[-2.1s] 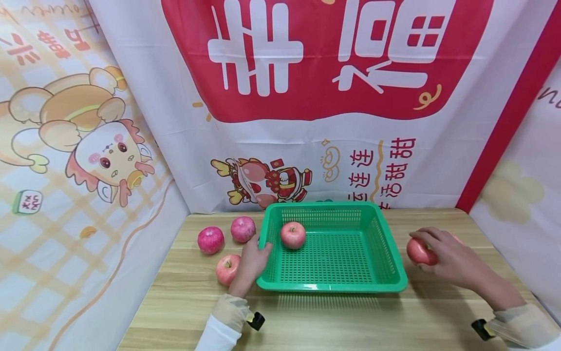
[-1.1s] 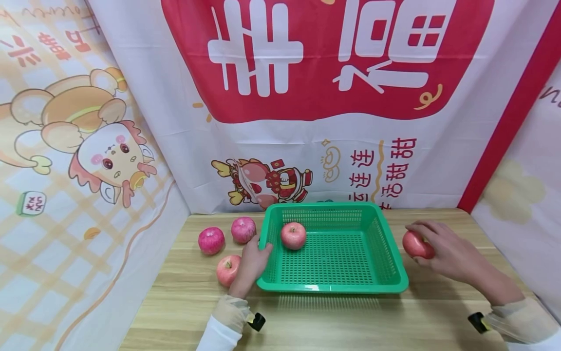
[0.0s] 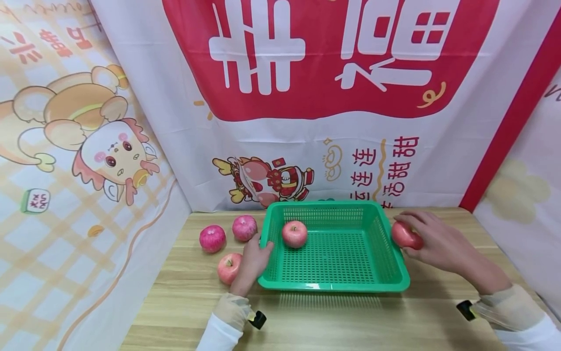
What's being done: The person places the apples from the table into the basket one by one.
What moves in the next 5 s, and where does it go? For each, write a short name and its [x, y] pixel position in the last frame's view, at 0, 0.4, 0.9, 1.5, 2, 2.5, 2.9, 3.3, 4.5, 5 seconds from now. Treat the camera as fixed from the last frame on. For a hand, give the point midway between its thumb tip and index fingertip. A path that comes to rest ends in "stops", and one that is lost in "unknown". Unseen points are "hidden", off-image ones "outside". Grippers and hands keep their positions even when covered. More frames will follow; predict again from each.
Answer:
red apple: [407, 235] [403, 233] [396, 233] [386, 231] [377, 229] [368, 231] [365, 234] [360, 236] [344, 243] [338, 245]
right hand: [394, 238] [389, 236] [383, 234] [374, 234] [364, 233] [355, 235] [352, 236] [348, 239] [334, 247] [327, 249]

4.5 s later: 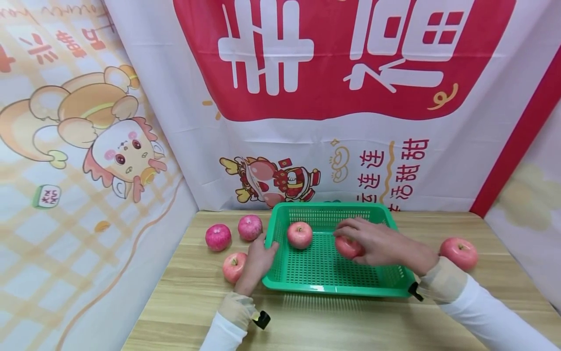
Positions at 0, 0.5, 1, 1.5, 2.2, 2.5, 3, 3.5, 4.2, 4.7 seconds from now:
red apple: [350, 245] [344, 247] [337, 248] [330, 250] [324, 251] [320, 252] [314, 252] [309, 254] [302, 258] [300, 265]
right hand: [339, 248] [332, 250] [326, 252] [321, 253] [313, 253] [310, 254] [304, 256] [300, 259] [293, 262] [292, 268]

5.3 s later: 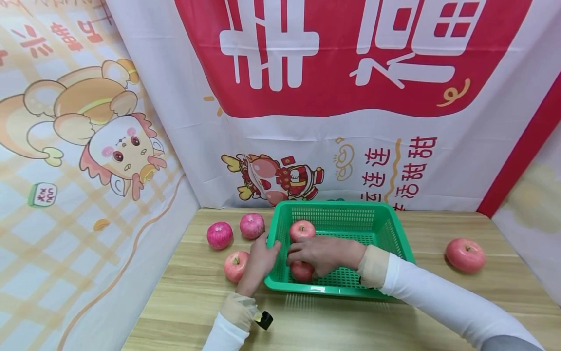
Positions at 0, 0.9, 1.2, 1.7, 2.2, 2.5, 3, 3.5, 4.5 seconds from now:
right hand: [295, 271] [293, 275] [294, 275] [297, 269] [301, 263] [303, 262] [310, 260] [316, 259] [339, 247]

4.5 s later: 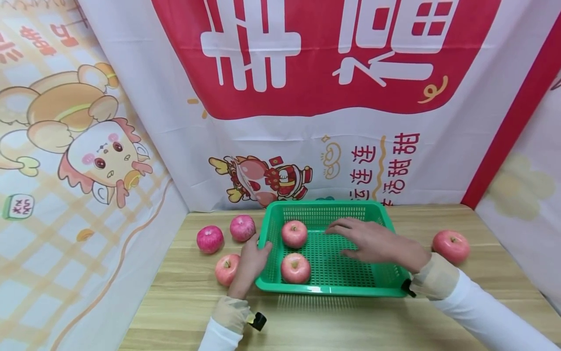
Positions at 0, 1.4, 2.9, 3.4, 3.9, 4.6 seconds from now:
right hand: [328, 245] [379, 227] [417, 227] [432, 229] [437, 237] [438, 242]

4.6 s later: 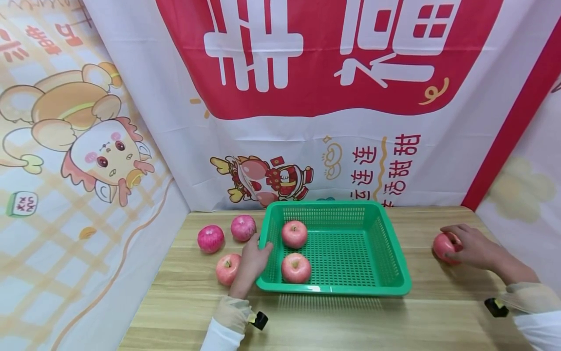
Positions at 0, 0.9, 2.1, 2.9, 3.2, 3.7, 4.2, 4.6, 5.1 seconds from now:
red apple: [449, 248] [447, 247] [446, 246] [443, 238] [442, 236] [438, 230] [429, 225] [421, 222] [414, 218]
right hand: [439, 243] [437, 244] [436, 244] [430, 237] [428, 235] [426, 232] [419, 227] [414, 225] [406, 222]

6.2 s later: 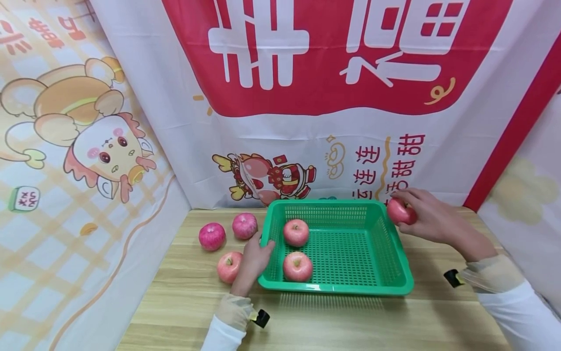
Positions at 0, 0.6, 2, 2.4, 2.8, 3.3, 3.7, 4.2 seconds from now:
red apple: [401, 211] [390, 207] [357, 206] [351, 210] [347, 213] [341, 214] [337, 216] [333, 220]
right hand: [389, 213] [377, 209] [346, 208] [340, 212] [336, 216] [332, 218] [327, 219] [323, 223]

